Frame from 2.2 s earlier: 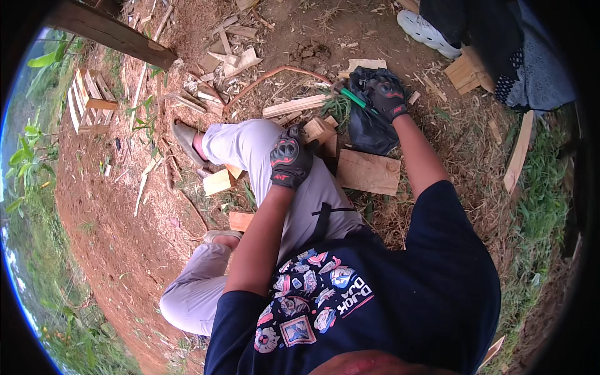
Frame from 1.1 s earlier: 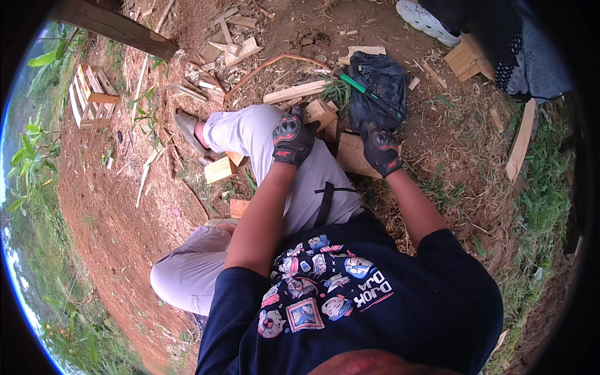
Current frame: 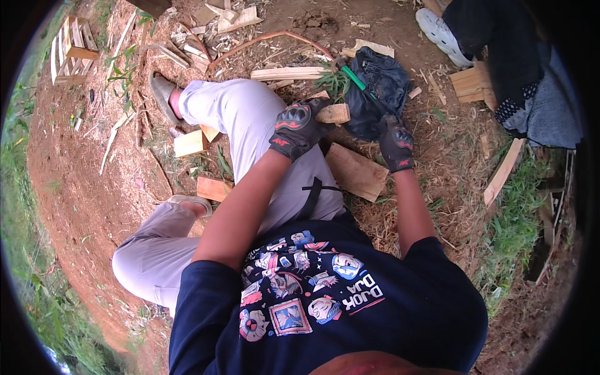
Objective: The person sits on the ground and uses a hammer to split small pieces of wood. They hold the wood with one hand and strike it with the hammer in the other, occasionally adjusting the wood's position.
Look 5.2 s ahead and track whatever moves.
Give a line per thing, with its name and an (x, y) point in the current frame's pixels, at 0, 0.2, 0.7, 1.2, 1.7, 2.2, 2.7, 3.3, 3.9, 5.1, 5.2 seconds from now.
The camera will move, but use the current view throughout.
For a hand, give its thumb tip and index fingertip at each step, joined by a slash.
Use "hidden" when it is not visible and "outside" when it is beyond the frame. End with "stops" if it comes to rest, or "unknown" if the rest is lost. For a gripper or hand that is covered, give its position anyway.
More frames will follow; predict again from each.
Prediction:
left hand: (331, 127)/(326, 101) (330, 126)/(326, 102) (331, 122)/(323, 95) (332, 123)/(324, 96) (331, 124)/(324, 99) (334, 132)/(333, 107) (335, 134)/(334, 107) (320, 139)/(316, 100) (327, 134)/(324, 109) stops
right hand: (383, 122)/(386, 118) (392, 125)/(392, 120) (355, 168)/(356, 165) (348, 176)/(342, 166) (348, 174)/(345, 169) (349, 165)/(349, 158) (358, 120)/(356, 112) (346, 120)/(346, 116) (376, 108)/(372, 102) (361, 115)/(361, 110) (364, 113)/(364, 108)

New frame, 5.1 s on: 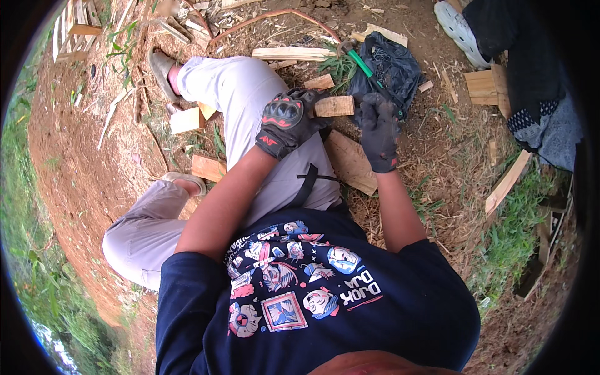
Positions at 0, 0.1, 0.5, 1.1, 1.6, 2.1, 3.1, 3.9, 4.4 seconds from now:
green-handled claw hammer: (370, 75) (370, 75) (370, 75) (370, 75) (370, 75) (370, 75) (370, 75) (368, 73) (396, 69)
left hand: (325, 121)/(324, 93) (326, 121)/(324, 93) (327, 121)/(326, 93) (328, 120)/(326, 92) (327, 119)/(323, 92) (344, 118)/(342, 85) (343, 112)/(346, 97) (334, 105)/(337, 101) (341, 103)/(340, 100)
right hand: (367, 105)/(368, 100) (370, 103)/(370, 97) (358, 105)/(356, 100) (352, 104)/(355, 98) (351, 104)/(351, 101) (350, 105)/(349, 100) (352, 108)/(351, 100) (371, 86)/(375, 73) (389, 79)/(397, 69)

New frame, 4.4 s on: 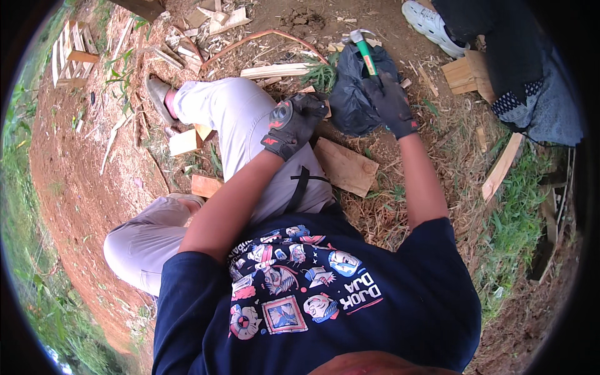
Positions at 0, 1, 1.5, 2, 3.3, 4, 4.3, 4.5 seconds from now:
green-handled claw hammer: (372, 72) (364, 142) (381, 138) (362, 142) (347, 95) (353, 93) (366, 142) (373, 144)
left hand: (323, 110)/(323, 108) (326, 106)/(325, 106) (324, 106)/(324, 103) (327, 108)/(325, 106) (321, 128)/(306, 84) (321, 123)/(314, 98) stops
right hand: (367, 82)/(375, 72) (370, 159)/(370, 136) (378, 156)/(384, 131) (368, 157)/(369, 138) (331, 109)/(342, 111) (339, 104)/(347, 102) (369, 155)/(372, 137) (372, 158)/(378, 136)

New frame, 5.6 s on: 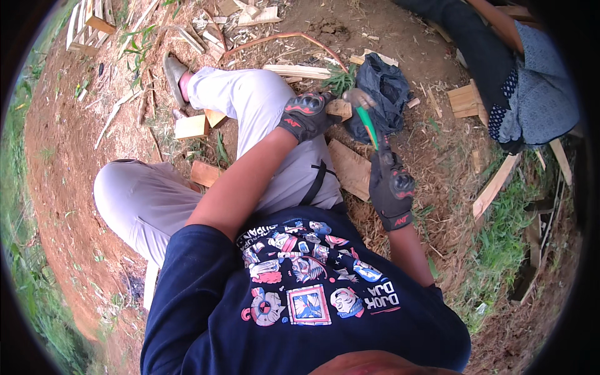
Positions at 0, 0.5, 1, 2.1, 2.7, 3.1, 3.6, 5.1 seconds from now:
green-handled claw hammer: (374, 141) (381, 141) (371, 104) (360, 94) (373, 97) (388, 142) (380, 144) (400, 159)
right hand: (374, 160)/(381, 141) (381, 162)/(388, 145) (350, 123)/(361, 115) (348, 102)/(348, 111) (366, 111)/(367, 107) (383, 162)/(390, 143) (377, 164)/(384, 149) (384, 169)/(398, 149)

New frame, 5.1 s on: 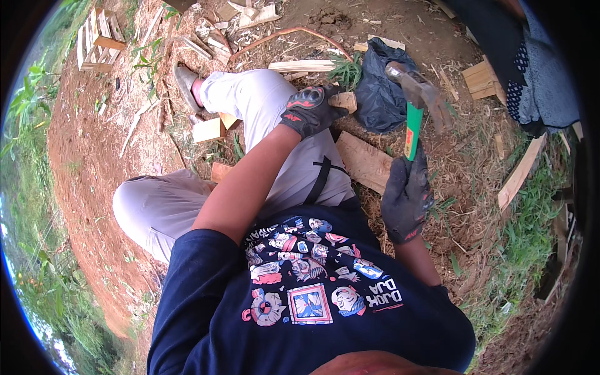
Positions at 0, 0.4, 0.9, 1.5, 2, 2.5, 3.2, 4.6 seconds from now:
green-handled claw hammer: (411, 149) (410, 150) (375, 141) (406, 139) (380, 141) (395, 138) (376, 141) (389, 142)
right hand: (393, 160)/(408, 139) (394, 156)/(405, 134) (376, 162)/(385, 140) (397, 155)/(411, 132) (379, 159)/(386, 141) (391, 159)/(402, 138) (378, 161)/(386, 139) (381, 154)/(389, 153)

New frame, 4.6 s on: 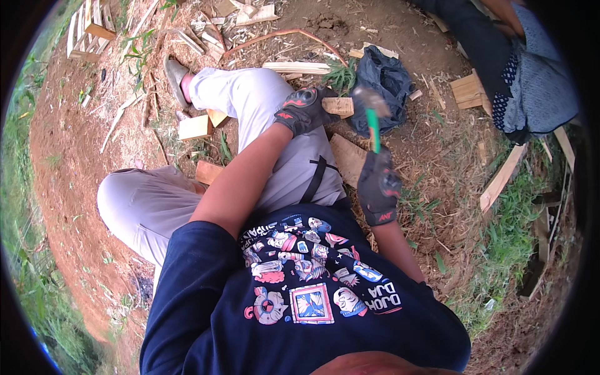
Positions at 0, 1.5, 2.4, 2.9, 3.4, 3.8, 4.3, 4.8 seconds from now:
green-handled claw hammer: (376, 143) (386, 115) (360, 122) (406, 113) (384, 94) (363, 88) (429, 160) (423, 157)
wooden block with a thin end piece: (337, 108) (338, 114) (340, 119) (362, 128) (338, 127) (321, 124) (337, 95) (337, 110)
left hand: (338, 120)/(334, 101) (338, 123)/(327, 96) (318, 130)/(327, 120) (325, 132)/(338, 122) (316, 104)/(315, 85) (329, 124)/(320, 94) (342, 106)/(329, 82) (331, 122)/(328, 98)
right hand: (369, 155)/(376, 154) (370, 120)/(366, 124) (316, 145)/(337, 114) (387, 125)/(385, 121) (372, 122)/(365, 117) (361, 110)/(349, 109) (425, 163)/(426, 168) (383, 101)/(392, 90)

